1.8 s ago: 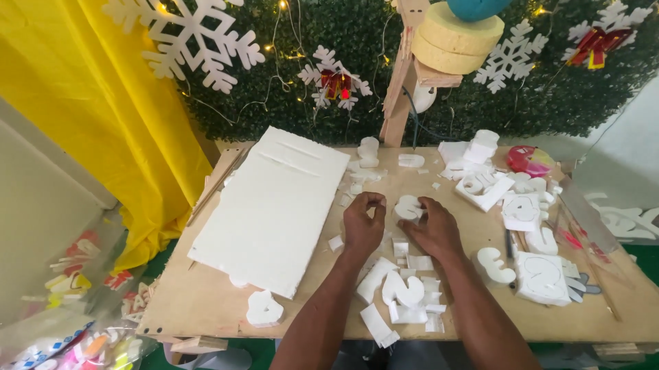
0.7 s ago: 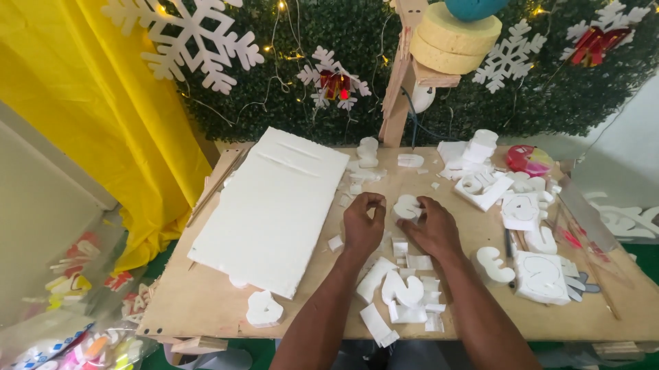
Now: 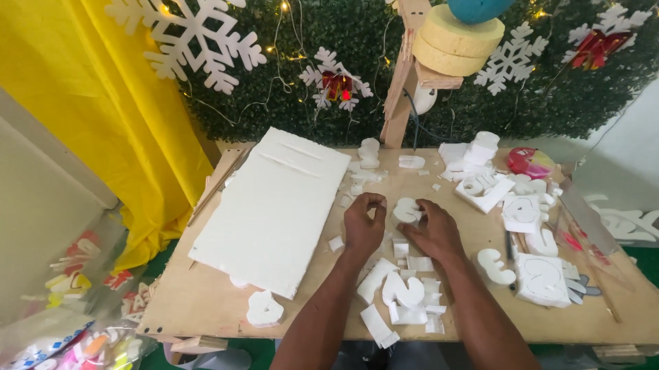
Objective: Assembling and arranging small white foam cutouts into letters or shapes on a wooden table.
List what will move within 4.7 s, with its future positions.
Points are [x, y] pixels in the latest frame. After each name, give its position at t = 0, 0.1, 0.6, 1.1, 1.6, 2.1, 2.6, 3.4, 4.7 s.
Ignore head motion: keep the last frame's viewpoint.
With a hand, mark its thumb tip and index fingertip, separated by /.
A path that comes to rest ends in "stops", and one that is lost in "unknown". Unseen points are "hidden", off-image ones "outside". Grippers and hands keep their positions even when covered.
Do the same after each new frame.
right hand: [401, 227]/[418, 204] [400, 227]/[417, 204] [401, 222]/[420, 202] [400, 226]/[417, 203] [400, 223]/[418, 202] [400, 222]/[419, 202] [400, 223]/[419, 203] [397, 221]/[420, 203] [393, 217]/[421, 203]

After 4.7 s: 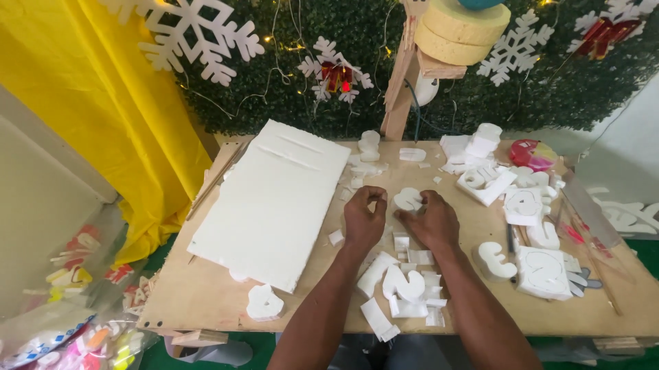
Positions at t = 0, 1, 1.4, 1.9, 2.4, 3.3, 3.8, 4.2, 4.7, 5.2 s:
small round white foam letter cutout: [408, 199] [406, 203] [411, 202] [409, 202] [412, 203] [412, 203] [415, 201] [422, 197] [414, 193] [413, 205]
left hand: [382, 197]/[383, 194] [382, 197]/[384, 194] [378, 191]/[380, 189] [391, 195]/[395, 187] [399, 201]/[399, 190] [396, 199]/[399, 190] [399, 200]/[402, 189] [407, 208]/[410, 199] [402, 201]/[400, 184] [401, 199]/[401, 194]
right hand: [394, 210]/[422, 196] [396, 218]/[421, 201] [405, 224]/[428, 191] [405, 224]/[424, 189] [407, 223]/[425, 187] [410, 226]/[423, 190] [411, 224]/[427, 187] [414, 217]/[438, 187] [414, 215]/[436, 184] [425, 211]/[430, 188]

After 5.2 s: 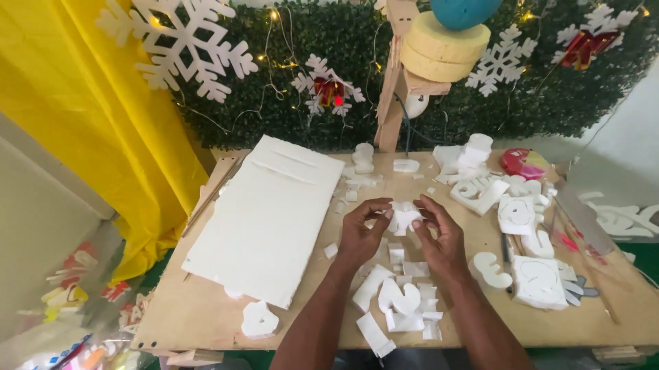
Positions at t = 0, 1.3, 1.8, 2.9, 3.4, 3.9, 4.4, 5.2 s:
small round white foam letter cutout: [404, 217] [403, 215] [404, 216] [407, 217] [407, 217] [403, 216] [416, 209] [409, 206]
left hand: [391, 211]/[391, 206] [398, 221]/[399, 204] [401, 224]/[403, 204] [402, 222]/[400, 207] [403, 222]/[396, 211] [395, 214]/[383, 208] [377, 204]/[388, 201] [393, 234]/[395, 220]
right hand: [416, 223]/[421, 199] [411, 226]/[417, 217] [409, 226]/[418, 207] [414, 224]/[418, 206] [414, 224]/[419, 205] [397, 238]/[413, 199] [405, 230]/[428, 196] [402, 223]/[422, 197]

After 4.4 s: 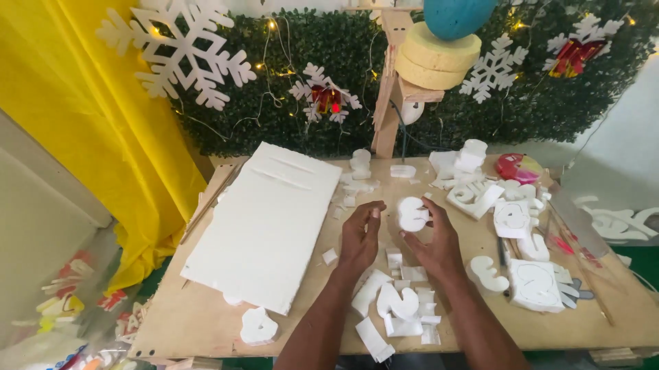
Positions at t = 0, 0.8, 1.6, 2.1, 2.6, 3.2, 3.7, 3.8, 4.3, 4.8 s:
left hand: [374, 209]/[385, 206] [391, 239]/[392, 225] [399, 241]/[396, 223] [400, 240]/[395, 222] [400, 241]/[397, 224] [395, 242]/[394, 227] [398, 242]/[396, 227] stops
right hand: [402, 235]/[424, 201] [399, 228]/[419, 202] [397, 222]/[417, 199] stops

